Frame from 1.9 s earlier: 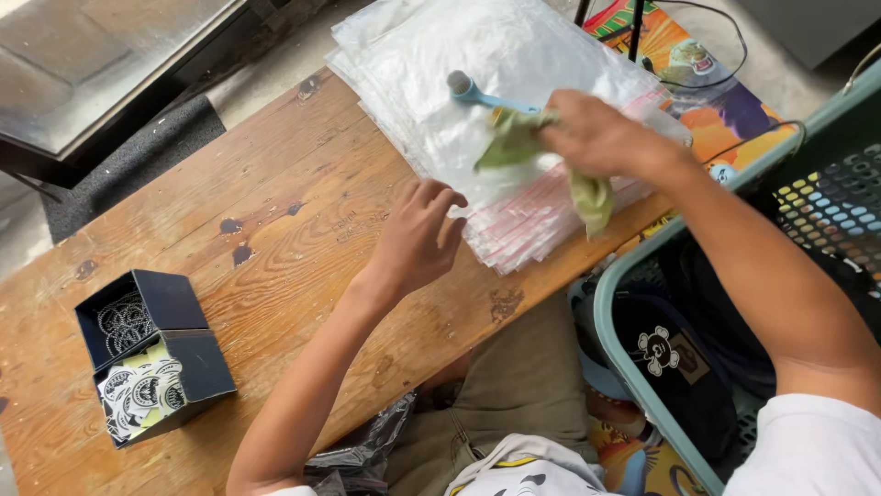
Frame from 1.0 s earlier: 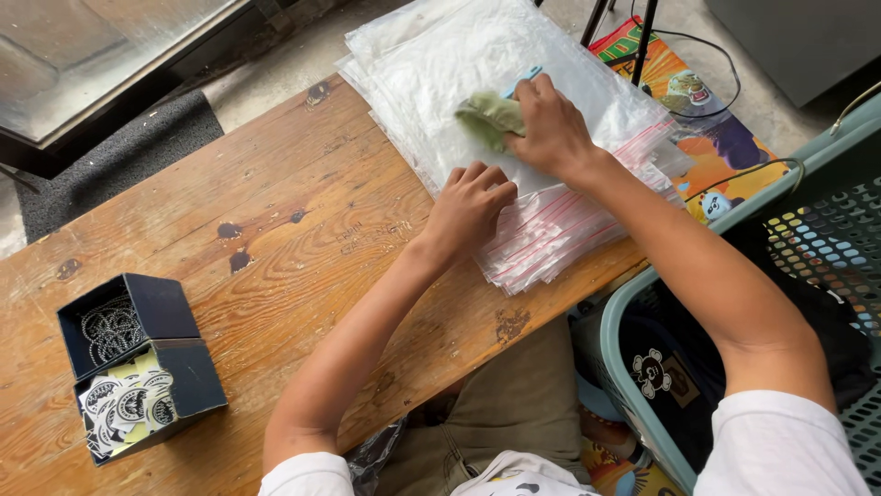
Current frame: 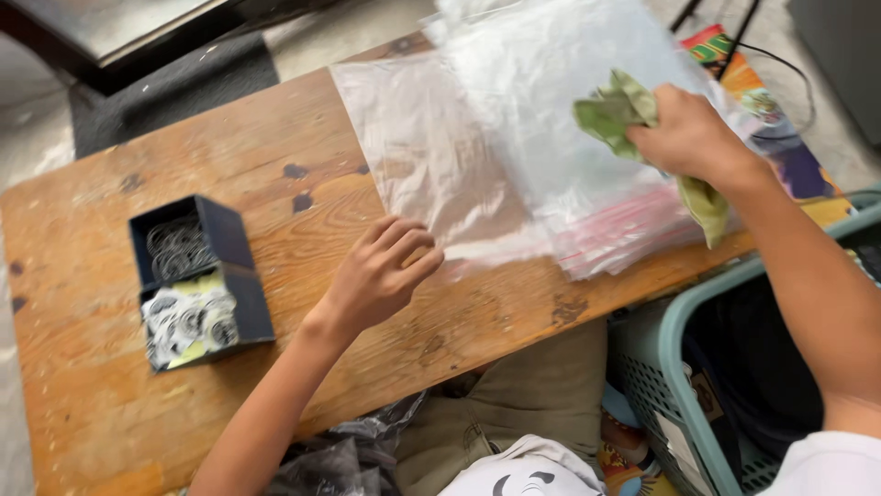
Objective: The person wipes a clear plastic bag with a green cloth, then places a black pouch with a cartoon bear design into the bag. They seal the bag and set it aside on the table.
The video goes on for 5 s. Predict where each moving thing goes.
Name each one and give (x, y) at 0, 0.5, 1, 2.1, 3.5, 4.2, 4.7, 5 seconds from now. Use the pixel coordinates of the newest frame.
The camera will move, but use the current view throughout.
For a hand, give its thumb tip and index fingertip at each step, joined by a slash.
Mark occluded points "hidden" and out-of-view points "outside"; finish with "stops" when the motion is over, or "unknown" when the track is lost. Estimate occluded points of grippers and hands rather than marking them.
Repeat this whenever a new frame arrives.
green cloth: (622, 118) (470, 153) (398, 263) (280, 181) (380, 193) (421, 301) (420, 262) (380, 391)
small blue brush: (595, 104) (608, 123) (623, 144) stops
clear plastic zip bag: (440, 165) (388, 219) (373, 224) (381, 217) (377, 228) (390, 219) (383, 225) (380, 225)
left hand: (414, 249)/(436, 254) (338, 292)/(335, 262) (318, 301)/(291, 244) (390, 343)/(316, 255) (389, 343)/(322, 261) (384, 347)/(358, 273) (329, 312)/(343, 259) (333, 325)/(334, 257)
right hand: (634, 129)/(656, 125) (449, 175)/(468, 167) (349, 291)/(321, 272) (289, 177)/(281, 166) (393, 194)/(381, 176) (439, 301)/(418, 281) (444, 271)/(419, 243) (407, 373)/(355, 371)

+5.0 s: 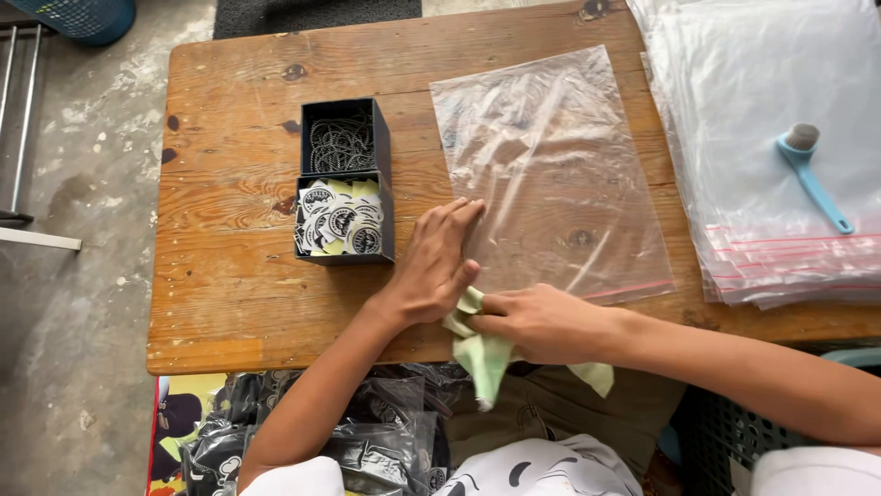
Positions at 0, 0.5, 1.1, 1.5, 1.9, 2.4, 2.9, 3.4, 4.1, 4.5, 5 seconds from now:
green cloth: (487, 347) (455, 187) (475, 191) (586, 84) (615, 215) (470, 330) (450, 173) (504, 170) outside outside (696, 193)
clear plastic zip bag: (548, 186) (540, 179) (538, 179) (542, 187) (537, 182) (547, 187) (538, 177) (544, 180) (631, 255) (624, 209) (582, 161)
left hand: (477, 271)/(481, 204) (503, 309)/(468, 201) (503, 307)/(474, 204) (499, 311)/(491, 213) (495, 284)/(486, 211) (475, 255)/(473, 202) (501, 311)/(480, 211) (485, 281)/(497, 238) (521, 166)/(527, 182) (482, 118)/(491, 138) (480, 130)/(470, 142)
right hand: (515, 339)/(470, 321) (477, 210)/(445, 192) (492, 212)/(476, 192) (581, 106)/(592, 87) (629, 239)/(626, 208) (482, 316)/(459, 300) (473, 188)/(443, 165) (513, 182)/(506, 153) outside (878, 119)/(876, 143) (713, 191)/(681, 177)

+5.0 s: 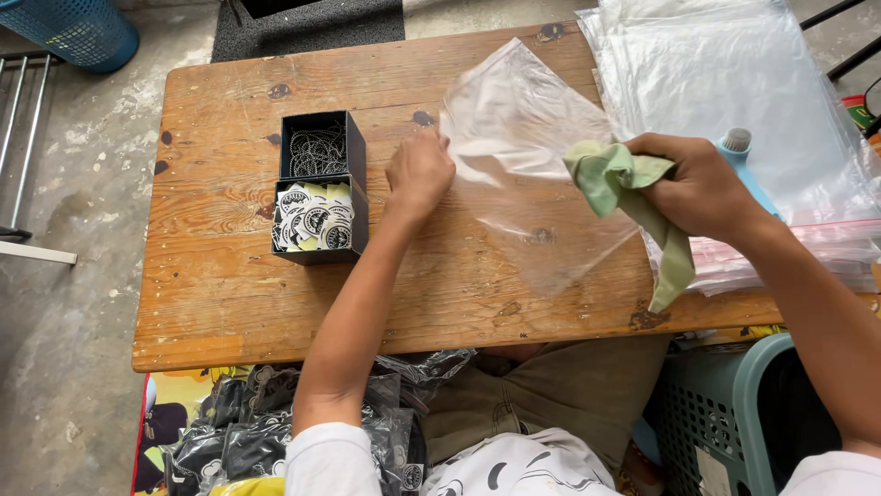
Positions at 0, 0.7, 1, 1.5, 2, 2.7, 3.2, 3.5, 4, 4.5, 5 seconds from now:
green cloth: (626, 186) (477, 214) (429, 293) (460, 232) (425, 107) (516, 96) (520, 139) (530, 164) (552, 251) (548, 255) (445, 285)
clear plastic zip bag: (537, 165) (517, 202) (513, 199) (505, 196) (508, 193) (511, 202) (514, 201) (515, 202) (508, 202) stops
left hand: (443, 138)/(436, 150) (439, 189)/(443, 160) (433, 194)/(427, 162) (438, 254)/(424, 193) (462, 291)/(421, 206) (458, 294)/(439, 215) (459, 297)/(442, 224) (459, 295)/(442, 222) (460, 294)/(444, 224) (431, 261)/(442, 225) (449, 309)/(439, 220)
right hand: (641, 184)/(613, 172) (499, 229)/(472, 202) (450, 287)/(427, 273) (484, 257)/(456, 220) (448, 104)/(431, 99) (524, 101)/(526, 91) (538, 148)/(528, 130) (552, 178)/(543, 159) (571, 267)/(563, 241) (571, 276)/(560, 248) (469, 296)/(442, 274)

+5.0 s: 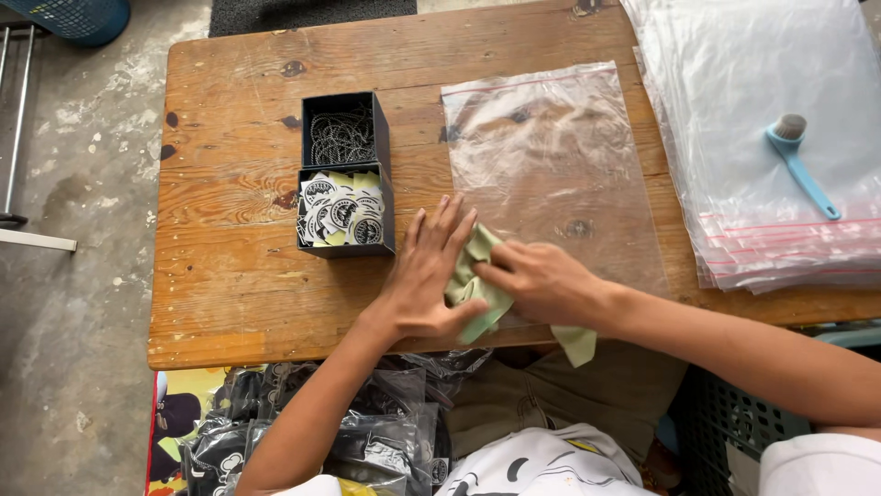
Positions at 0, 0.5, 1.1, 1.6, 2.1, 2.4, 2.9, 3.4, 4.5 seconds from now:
green cloth: (482, 282) (454, 114) (650, 124) (713, 30) (713, 41) stops
clear plastic zip bag: (553, 193) (559, 195) (547, 199) (536, 208) (538, 165) (537, 155) (538, 174) (534, 183) (542, 181)
left hand: (490, 310)/(477, 214) (498, 314)/(478, 216) (491, 286)/(497, 237) (510, 249)/(514, 246) (423, 98)/(448, 106) (548, 292)/(544, 262) (528, 288)/(524, 285) (542, 291)/(535, 293) (511, 306)/(511, 291)
right hand: (502, 292)/(475, 270) (454, 109)/(456, 96) (694, 115)/(678, 91) (697, 102)/(717, 50) (659, 199)/(651, 196) (609, 171)/(608, 170) (568, 287)/(575, 259) (562, 292)/(573, 286) (571, 288)/(583, 284)

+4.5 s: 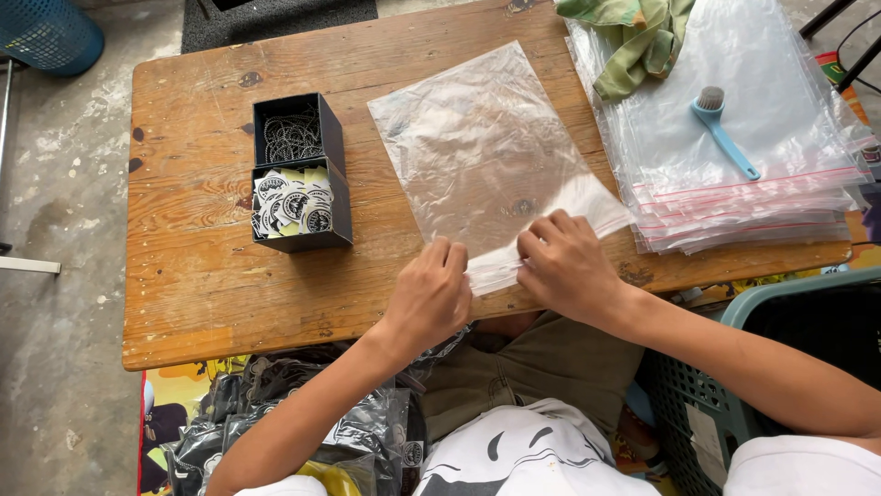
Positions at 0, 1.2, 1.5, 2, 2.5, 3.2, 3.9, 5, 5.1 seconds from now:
clear plastic zip bag: (493, 168) (457, 157) (457, 157) (457, 157) (457, 157) (457, 157) (481, 167) (483, 159) (485, 158)
black pouch with cartoon tag: hidden (848, 450) (742, 428) (772, 431) outside (567, 289) (572, 306) (653, 381) (650, 383)
left hand: (462, 282)/(459, 267) (805, 404)/(796, 379) (702, 359)/(698, 352) (711, 359)/(730, 330) outside (558, 240)/(539, 216) (472, 255)/(466, 243) (484, 269)/(475, 277) (492, 260)/(481, 271)
right hand: (518, 263)/(528, 258) (830, 443)/(834, 457) (739, 451)/(756, 461) (743, 449)/(755, 456) outside (620, 283)/(581, 272) (590, 290)/(593, 275) (665, 349)/(640, 325) (653, 347)/(634, 334)

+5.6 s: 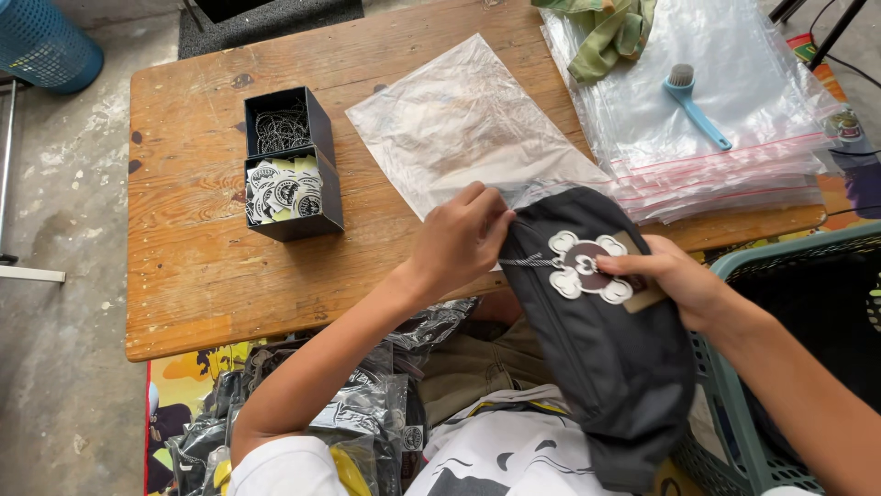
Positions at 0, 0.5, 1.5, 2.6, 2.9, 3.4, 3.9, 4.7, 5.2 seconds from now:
clear plastic zip bag: (471, 145) (471, 144) (461, 144) (476, 126) (474, 130) (473, 134) (468, 131) (465, 139) (440, 143)
black pouch with cartoon tag: (599, 317) (524, 226) (478, 158) (489, 131) (487, 131) (486, 139) (475, 128) (469, 131) (445, 140)
left hand: (511, 216)/(496, 223) (502, 228)/(495, 226) (471, 281)/(453, 226) (462, 240)/(431, 226) (452, 221)/(420, 222) (435, 253)/(420, 243) (430, 250)/(423, 253) (430, 264)/(419, 251) (206, 195)/(221, 209)
right hand: (598, 266)/(592, 265) (539, 195)/(538, 197) (553, 200)/(581, 181) (551, 212)/(526, 184) (556, 214)/(531, 188) (567, 214)/(540, 189) (433, 242)/(429, 194) (440, 255)/(431, 224) (283, 186)/(275, 172)

